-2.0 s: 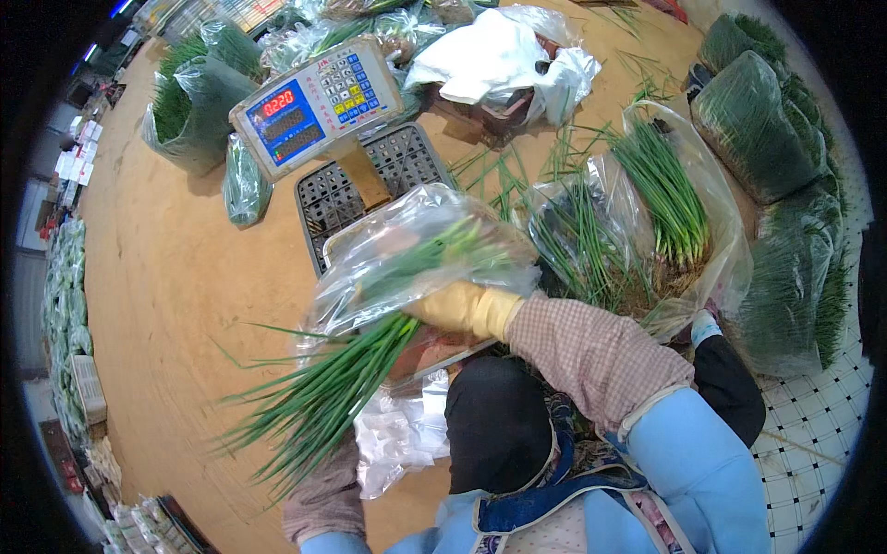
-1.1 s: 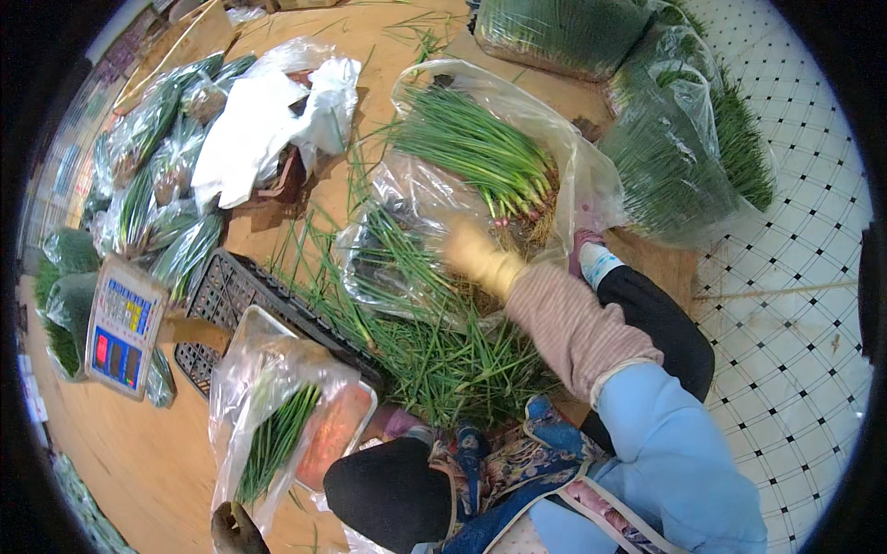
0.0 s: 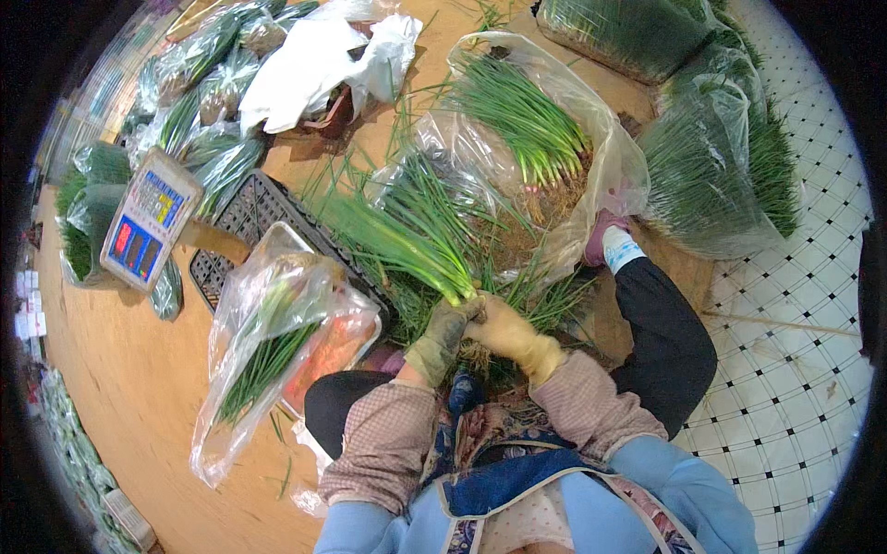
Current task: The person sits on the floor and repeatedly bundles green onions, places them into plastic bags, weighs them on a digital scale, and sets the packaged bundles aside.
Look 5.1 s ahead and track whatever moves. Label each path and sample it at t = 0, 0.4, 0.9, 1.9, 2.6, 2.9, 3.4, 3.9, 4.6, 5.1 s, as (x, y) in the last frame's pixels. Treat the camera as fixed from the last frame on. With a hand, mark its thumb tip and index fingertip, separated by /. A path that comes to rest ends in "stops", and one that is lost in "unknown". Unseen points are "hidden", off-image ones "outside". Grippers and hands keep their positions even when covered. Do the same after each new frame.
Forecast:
bunch of green onions: (413, 253) (405, 252) (407, 257) (420, 247) (418, 250) (384, 235) (385, 242) (392, 247) (434, 272) (441, 284)
left hand: (471, 301)/(470, 290) (481, 308)/(477, 300) (460, 317)/(447, 307) (461, 302)/(453, 292) (448, 303)/(447, 294) (428, 292)/(422, 284) (427, 290)/(427, 277) (440, 290)/(439, 281) (465, 330)/(454, 316) (466, 350)/(455, 333)
right hand: (459, 325)/(464, 305) (464, 297)/(475, 287) (486, 296)/(488, 294) (446, 289)/(461, 287) (514, 317)/(516, 322) (495, 327)/(502, 322) (555, 176)/(568, 163) (486, 237)/(483, 237) (479, 294)/(478, 300) (478, 305)/(481, 307)

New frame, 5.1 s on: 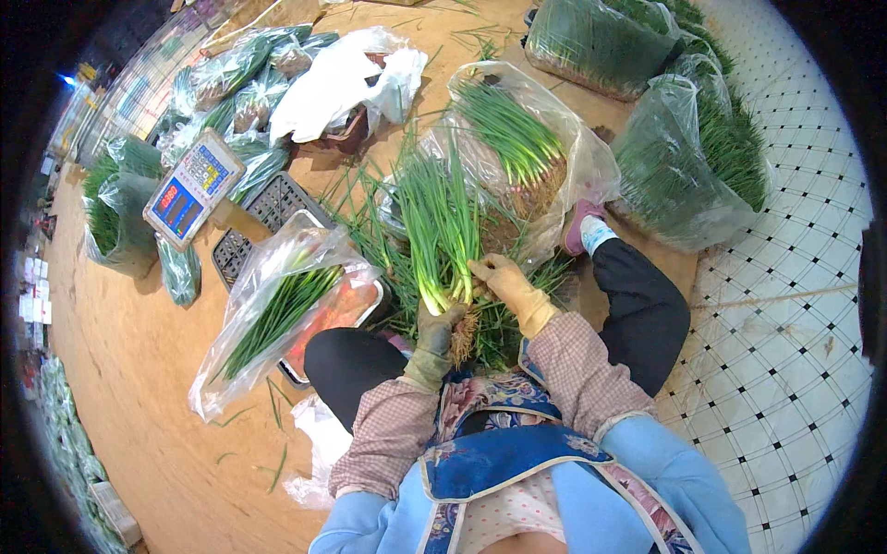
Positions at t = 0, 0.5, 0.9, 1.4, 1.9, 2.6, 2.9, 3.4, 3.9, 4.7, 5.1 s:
left hand: (462, 302)/(454, 289) (454, 303)/(463, 291) (462, 295)/(472, 293) (468, 303)/(470, 292) (468, 303)/(471, 296) (468, 306)/(466, 298) (474, 302)/(473, 294) (474, 306)/(466, 297) (472, 308)/(460, 302) (478, 314)/(457, 306) (480, 315)/(459, 307)
right hand: (474, 266)/(477, 272) (515, 245)/(506, 250) (471, 292)/(479, 284) (471, 278)/(482, 273) (503, 257)/(501, 266) (490, 251)/(485, 260) (484, 277)/(494, 279) (474, 288)/(487, 281) (475, 291)/(489, 277) (487, 296)/(486, 294) (482, 296)/(484, 295)

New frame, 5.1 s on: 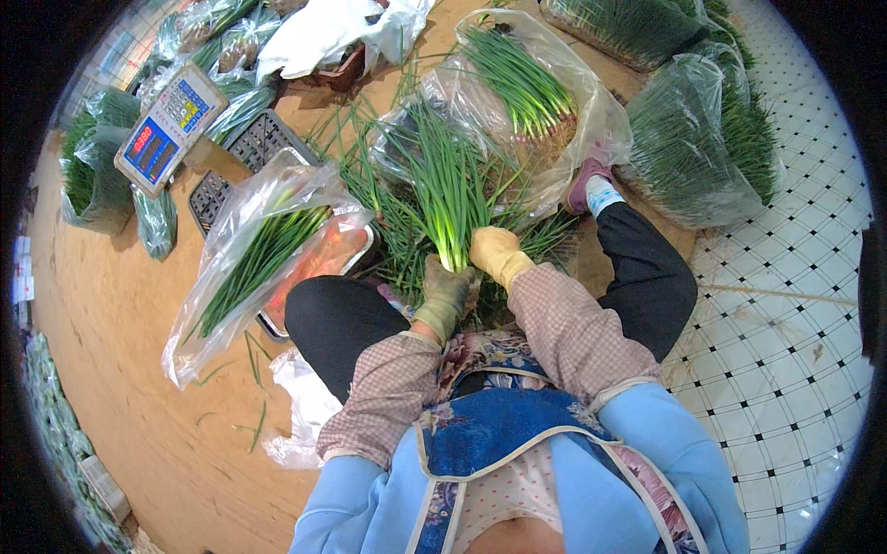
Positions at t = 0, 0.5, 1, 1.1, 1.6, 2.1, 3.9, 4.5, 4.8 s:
left hand: (474, 270)/(450, 259) (471, 268)/(449, 260) (479, 268)/(448, 255) (478, 270)/(447, 256) (474, 272)/(457, 254) (471, 259)/(458, 254) (462, 257)/(478, 258) (471, 261)/(477, 264) (460, 257)/(473, 255)
right hand: (475, 249)/(477, 248) (480, 245)/(478, 247) (506, 250)/(506, 239) (460, 237)/(461, 221) (449, 239)/(448, 232) (442, 249)/(449, 254) (472, 233)/(473, 240) (462, 236)/(473, 235) (483, 224)/(475, 228)

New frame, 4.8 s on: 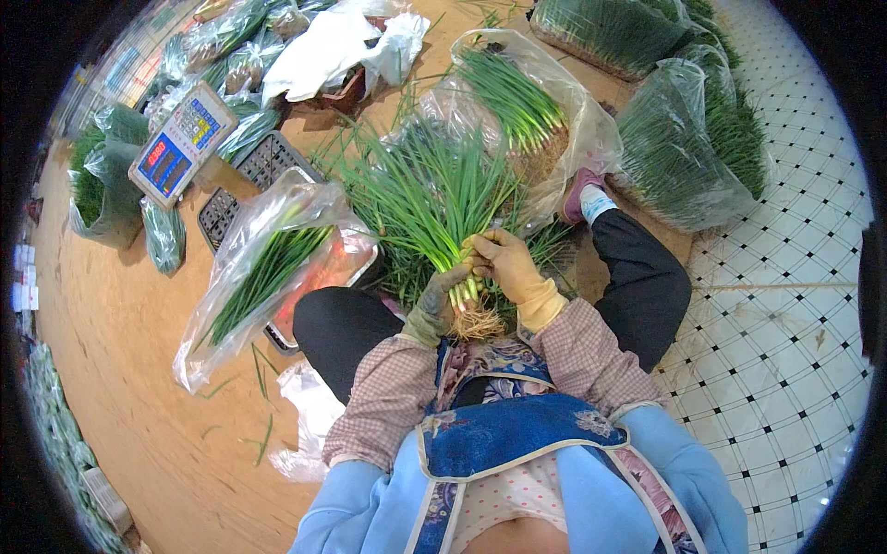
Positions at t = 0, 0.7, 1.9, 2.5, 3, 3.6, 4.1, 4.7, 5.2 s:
clear plastic bag: (266, 267) (266, 267) (266, 267) (266, 267) (264, 246) (237, 269) (233, 241) (248, 222) (248, 222)
bunch of green onions: (443, 215) (448, 214) (462, 215) (452, 147) (170, 323) (248, 260) (258, 219) stops
left hand: (462, 265)/(474, 264) (475, 277)/(477, 276) (497, 282)/(483, 266) (321, 247)/(312, 236) (229, 300)/(223, 288) (190, 359)/(181, 331) (149, 304)/(146, 281) (467, 230)/(468, 214) (466, 240)/(471, 225)
right hand: (483, 232)/(476, 237) (480, 235)/(481, 240) (473, 262)/(473, 245) (454, 150)/(432, 152) (222, 317)/(185, 292) (285, 214)/(285, 208) (266, 197)/(260, 182) (521, 146)/(529, 140) (549, 143)/(561, 130)

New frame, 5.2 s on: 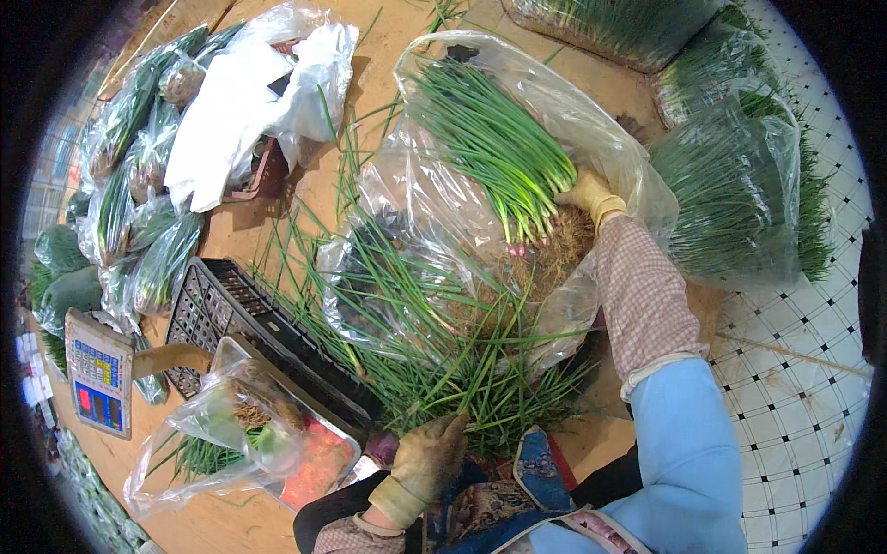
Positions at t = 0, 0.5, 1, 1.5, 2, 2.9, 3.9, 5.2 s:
bunch of green onions: (510, 145) (508, 152) (513, 251) (444, 371) (447, 408) (429, 448) (438, 426) (443, 441)
left hand: (464, 441)/(467, 416) (469, 437)/(473, 411) (480, 410)/(466, 382) (491, 416)/(497, 408) (464, 428)/(482, 427) (468, 481)/(488, 461) (492, 471)/(485, 451) (486, 471)/(478, 451)
right hand: (562, 200)/(574, 172) (545, 206)/(568, 186) (525, 321)/(520, 323) (501, 411)/(505, 382) (505, 440)/(504, 427) (548, 427)/(552, 408) (545, 506)/(543, 498) (479, 485)/(482, 481)

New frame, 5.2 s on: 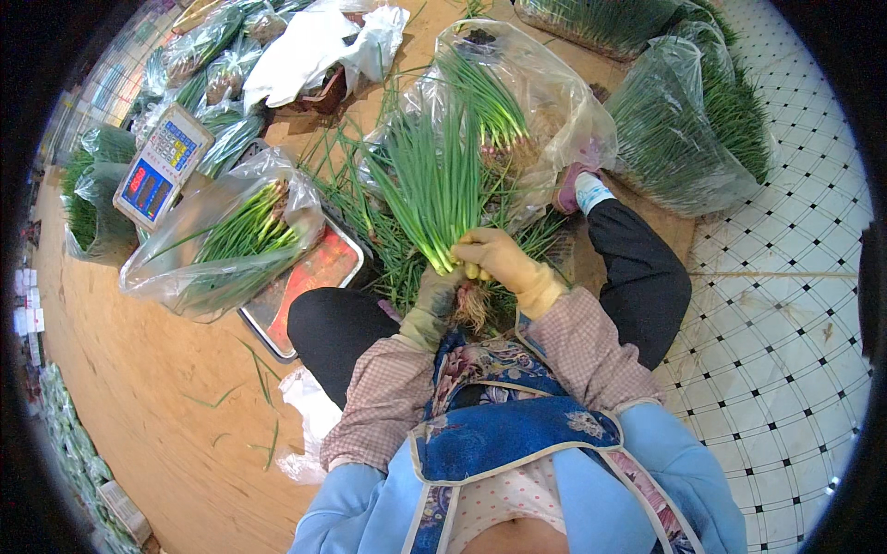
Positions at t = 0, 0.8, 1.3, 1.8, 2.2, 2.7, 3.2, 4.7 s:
clear plastic bag: (229, 238) (229, 238) (229, 238) (232, 237) (245, 254) (219, 265) (229, 246) (257, 167)
bunch of green onions: (443, 201) (484, 168) (431, 159) (269, 109) (208, 236) (253, 269) stops
left hand: (473, 263)/(467, 254) (492, 279)/(463, 225) (428, 245)/(423, 223) (184, 255)/(182, 255) (172, 288)/(163, 290) (153, 316)/(149, 314) (141, 298)/(140, 292) (382, 157)/(373, 128)
right hand: (467, 250)/(469, 257) (500, 211)/(462, 214) (462, 197)/(426, 202) (268, 157)/(261, 166) (262, 232)/(225, 197) (283, 240)/(263, 240) (277, 276)/(249, 255) (522, 130)/(531, 125)

